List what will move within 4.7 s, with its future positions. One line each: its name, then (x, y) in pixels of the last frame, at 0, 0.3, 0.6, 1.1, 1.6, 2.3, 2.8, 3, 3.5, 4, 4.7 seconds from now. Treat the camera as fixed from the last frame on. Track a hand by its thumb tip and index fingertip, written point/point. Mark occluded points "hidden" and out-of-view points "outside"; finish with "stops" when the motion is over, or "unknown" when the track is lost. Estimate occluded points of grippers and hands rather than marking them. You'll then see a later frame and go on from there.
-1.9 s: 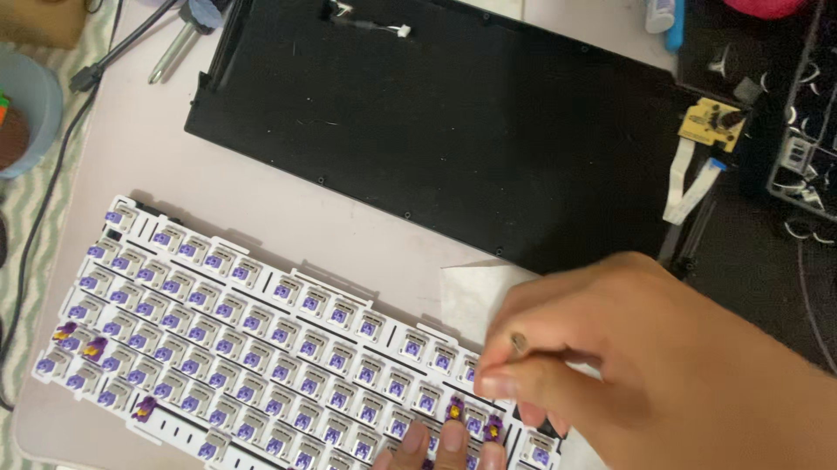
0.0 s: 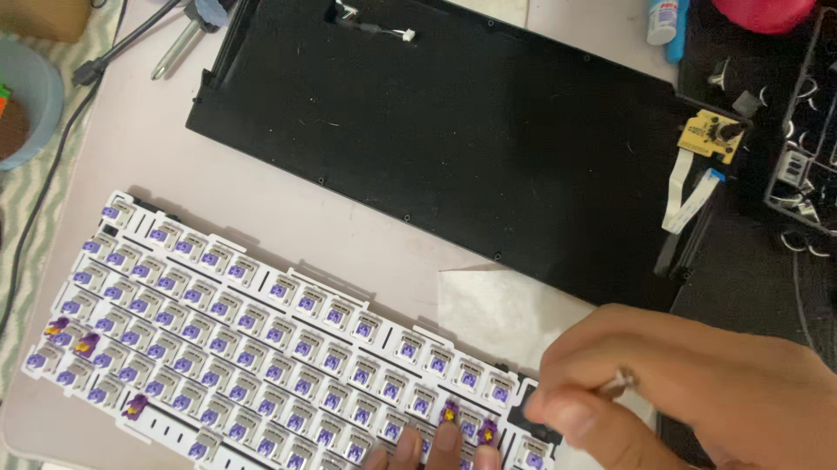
small silver screwdriver: (615, 384) (596, 381) (543, 455) (544, 436) (527, 442) (500, 422) (509, 422) (520, 441) (535, 465) (515, 463) outside
purple and yellow keyboard stabilizer: (488, 432) (488, 432) hidden hidden hidden hidden hidden hidden hidden hidden (484, 463)
right hand: (519, 365)/(486, 385) (520, 399)/(497, 395) (505, 440)/(490, 432) (492, 451)/(508, 461) (486, 454)/(505, 468) (481, 452)/(496, 462) (479, 451)/(506, 468) (476, 461)/(504, 465) (479, 460)/(497, 454) (477, 465)/(490, 451) outside/(485, 465)

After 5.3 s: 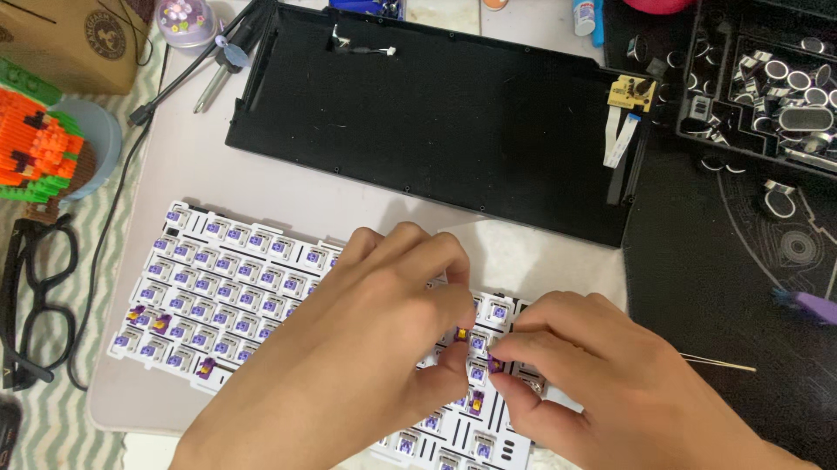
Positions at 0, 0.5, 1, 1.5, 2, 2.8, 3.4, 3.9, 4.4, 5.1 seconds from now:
small silver screwdriver: (531, 381) (531, 391) (540, 415) (556, 405) (604, 399) (786, 454) outside outside outside hidden
purple and yellow keyboard stabilizer: (462, 334) (460, 335) (463, 324) (451, 343) (437, 365) (524, 435) outside outside outside outside
purple and yellow keyboard stabilizer: (496, 364) (499, 377) (496, 392) (501, 372) stops
left hand: (455, 359)/(438, 357) (449, 362)/(437, 357) (467, 327)/(437, 349) (463, 338)/(428, 361) (427, 387)/(433, 362) outside/(527, 432) outside outside outside/(548, 455) outside
right hand: (495, 380)/(498, 361) (501, 395)/(512, 378) (507, 410)/(503, 392) (512, 411)/(509, 377) (537, 403)/(524, 358) (698, 463)/(618, 442) outside outside outside outside

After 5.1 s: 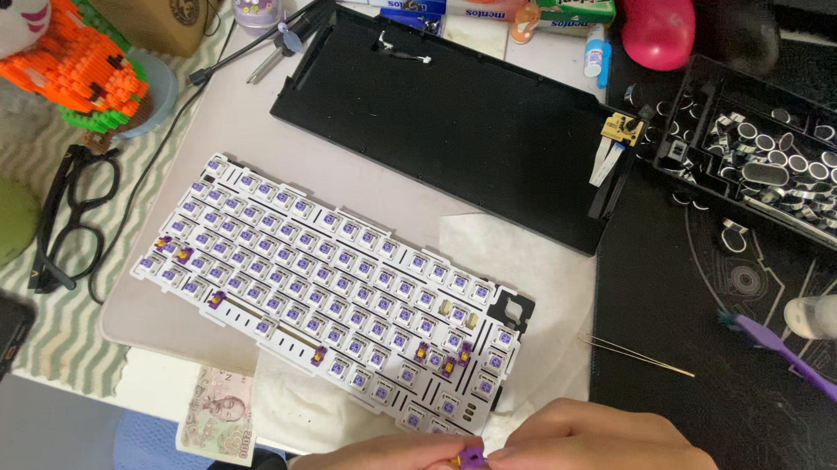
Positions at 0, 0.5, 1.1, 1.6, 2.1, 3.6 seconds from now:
purple and yellow keyboard stabilizer: (471, 458) (397, 418) (382, 393) (387, 400) (384, 418) (375, 433)
left hand: (478, 455)/(501, 463) (382, 430)/(392, 408) (362, 406)/(367, 385) (369, 409)/(373, 396) (378, 432)/(378, 414) (366, 443)/(366, 433)
right hand: outside (647, 342)/(637, 307) (641, 359)/(641, 338) (488, 379)/(498, 350) (473, 368)/(480, 345) (474, 381)/(482, 352)

